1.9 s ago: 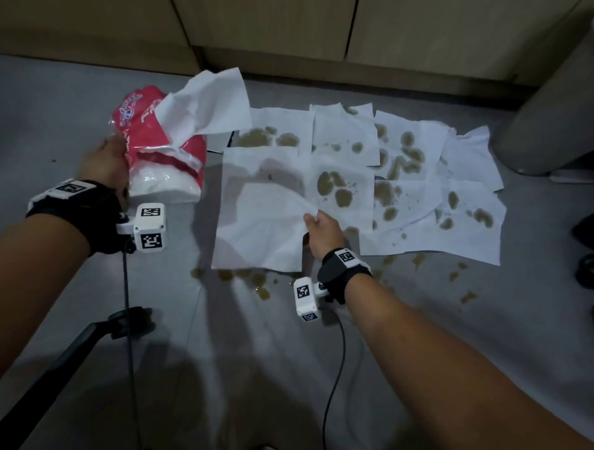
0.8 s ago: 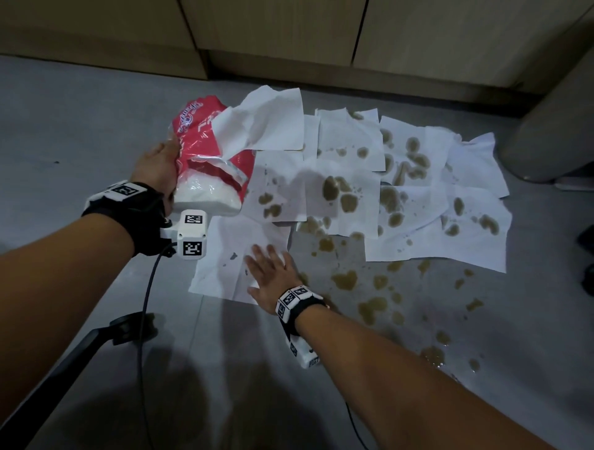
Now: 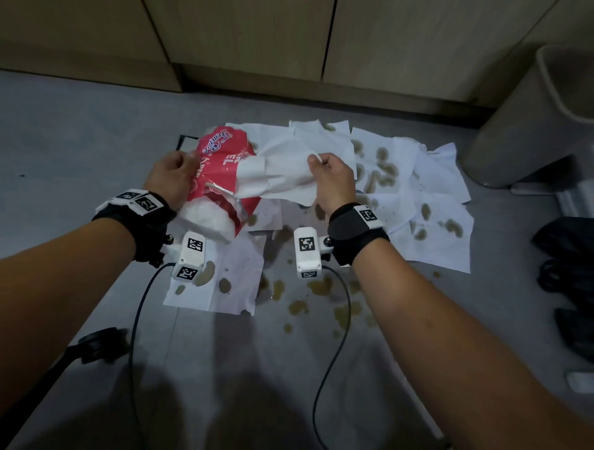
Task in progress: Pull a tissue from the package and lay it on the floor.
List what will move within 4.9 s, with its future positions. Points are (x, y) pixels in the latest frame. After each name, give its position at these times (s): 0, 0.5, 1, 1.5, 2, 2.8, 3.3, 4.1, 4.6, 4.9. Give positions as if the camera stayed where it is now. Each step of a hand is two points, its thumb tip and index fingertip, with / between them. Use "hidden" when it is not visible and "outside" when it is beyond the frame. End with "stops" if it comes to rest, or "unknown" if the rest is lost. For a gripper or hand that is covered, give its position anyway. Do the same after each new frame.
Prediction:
red tissue package: (219, 182) (232, 185) (212, 184) (202, 175) (211, 179) (260, 186) (281, 176) (311, 175) (275, 166) (291, 170)
white tissue sheet: (281, 174) (311, 178) (337, 171) (290, 247) (288, 259) (297, 269) stops
white tissue sheet: hidden hidden (249, 175) (239, 161) (250, 163) (295, 191) (339, 181) (433, 169) (393, 212) (368, 265)
white tissue sheet: hidden hidden hidden hidden hidden hidden hidden hidden (347, 154) (361, 163)
left hand: (196, 152)/(198, 169) (214, 152)/(216, 169) (186, 155)/(188, 173) (176, 151)/(177, 173) (190, 149)/(196, 170) (246, 153)/(250, 170) (269, 142)/(264, 164) (300, 152)/(287, 171) (263, 139)/(258, 152) (282, 137)/(277, 158)
right hand: (313, 159)/(308, 168) (373, 157)/(365, 156) (402, 163)/(395, 163) (320, 250)/(321, 247) (287, 265)/(295, 234) (312, 168)/(302, 193) (359, 171)/(355, 184) (477, 146)/(469, 158) (418, 236)/(418, 253) (389, 277)/(383, 279)

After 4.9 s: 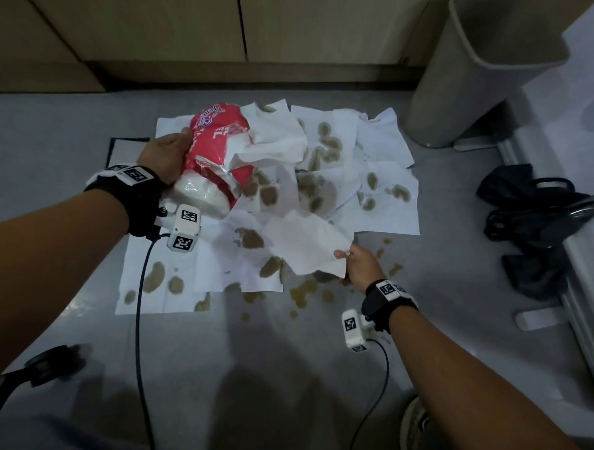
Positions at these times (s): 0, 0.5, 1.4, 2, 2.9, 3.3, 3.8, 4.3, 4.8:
red tissue package: (213, 158) (215, 160) (258, 177) (265, 174) (260, 173) (267, 183) (278, 180) (291, 196) (315, 198)
white tissue sheet: (308, 242) (299, 266) stops
white tissue sheet: (269, 141) (269, 144) (311, 187) (377, 194) (379, 254) (384, 254) (390, 251) stops
white tissue sheet: hidden hidden hidden (315, 180) (310, 172) (317, 182) (329, 194) (352, 215) (410, 221)
left hand: (192, 125)/(198, 148) (191, 124)/(200, 152) (241, 143)/(246, 162) (251, 140)/(254, 162) (245, 139)/(250, 157) (253, 146)/(257, 160) (265, 147)/(265, 169) (270, 165)/(265, 188) (299, 166)/(290, 183)
right hand: (336, 251)/(331, 254) (318, 245)/(336, 218) (330, 172)/(322, 190) (422, 198)/(415, 206) (382, 239)/(404, 217) (353, 258)/(366, 236) (341, 165)/(327, 188) (378, 202)/(367, 211) (434, 197)/(420, 216)

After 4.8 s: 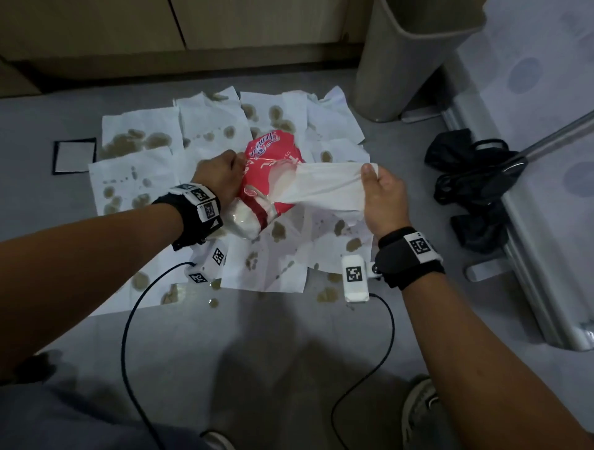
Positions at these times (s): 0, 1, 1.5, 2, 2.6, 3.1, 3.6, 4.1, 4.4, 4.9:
red tissue package: (263, 180) (198, 172) (222, 158) (229, 152) (218, 175) (150, 187) (88, 165) (110, 157) (115, 157) (143, 169)
white tissue sheet: (327, 186) (345, 213) (337, 281) (343, 285) (309, 293) stops
white tissue sheet: hidden (238, 176) (265, 152) (268, 135) (266, 179) (201, 191) (215, 222) (221, 294) (224, 300) (233, 298)
left hand: (241, 149)/(237, 168) (179, 151)/(176, 162) (198, 124)/(205, 139) (202, 133)/(204, 150) (194, 144)/(209, 160) (110, 155)/(127, 168) (40, 150)/(56, 171) (62, 140)/(87, 161) (61, 133)/(93, 155) (95, 144)/(122, 163)
right hand: (366, 165)/(358, 185) (379, 205)/(368, 211) (370, 277)/(370, 275) (312, 293)/(325, 266) (291, 165)/(269, 187) (234, 173)/(227, 187) (258, 198)/(262, 218) (250, 262)/(254, 268) (229, 286)/(238, 252) (221, 312)/(223, 278)

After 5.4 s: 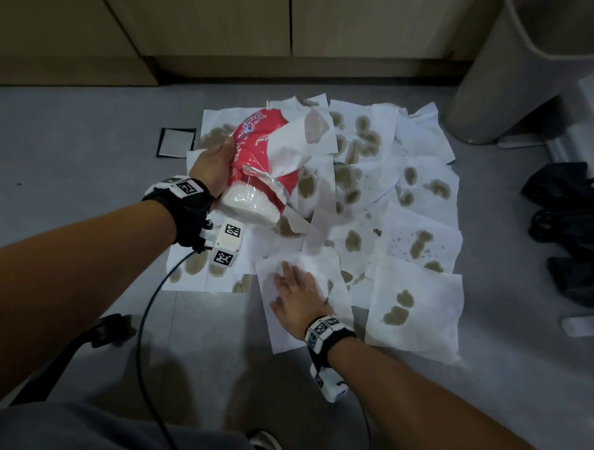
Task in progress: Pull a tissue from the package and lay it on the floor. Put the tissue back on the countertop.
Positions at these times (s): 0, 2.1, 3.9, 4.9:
white tissue sheet: (303, 298) hidden hidden (306, 283)

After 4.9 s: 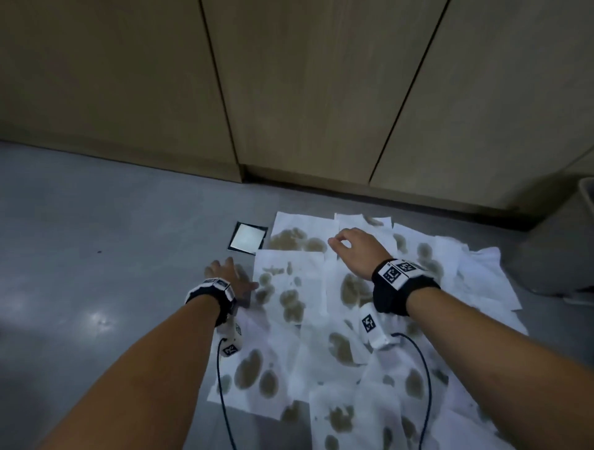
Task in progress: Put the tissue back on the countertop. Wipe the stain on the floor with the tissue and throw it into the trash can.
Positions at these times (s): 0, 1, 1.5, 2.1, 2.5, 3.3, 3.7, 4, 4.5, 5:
stained white tissue sheet: (302, 234) (302, 233) (287, 232) (287, 234) (286, 233) (286, 244) (289, 232) (300, 240) (295, 240) (278, 245)
left hand: (255, 280)/(226, 263) (268, 293)/(216, 270) stops
right hand: (330, 239)/(334, 246) (325, 236)/(336, 233) (301, 241)/(302, 245) (303, 249)/(308, 240) (300, 241)/(296, 225) (290, 248)/(299, 247) (303, 225)/(296, 222) (290, 257)/(297, 243) (282, 252)/(294, 240) (257, 271)/(263, 248)

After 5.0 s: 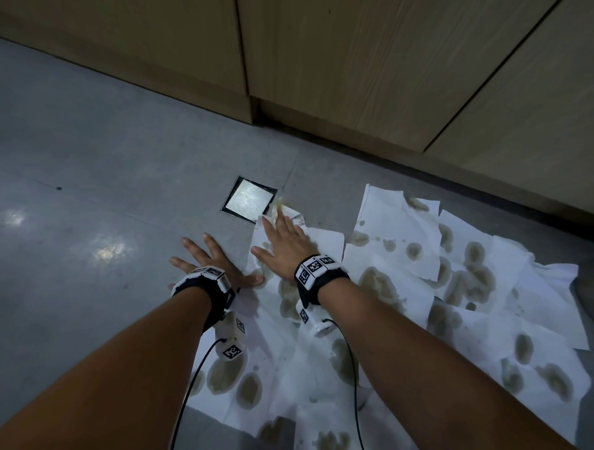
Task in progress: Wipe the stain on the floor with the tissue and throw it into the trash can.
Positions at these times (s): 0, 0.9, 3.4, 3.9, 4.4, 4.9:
stained white tissue sheet: (287, 215) (284, 211) outside hidden hidden hidden
right hand: (254, 247)/(266, 216) (264, 244)/(282, 221) outside outside (403, 203)/(407, 207) (318, 277)/(330, 263)

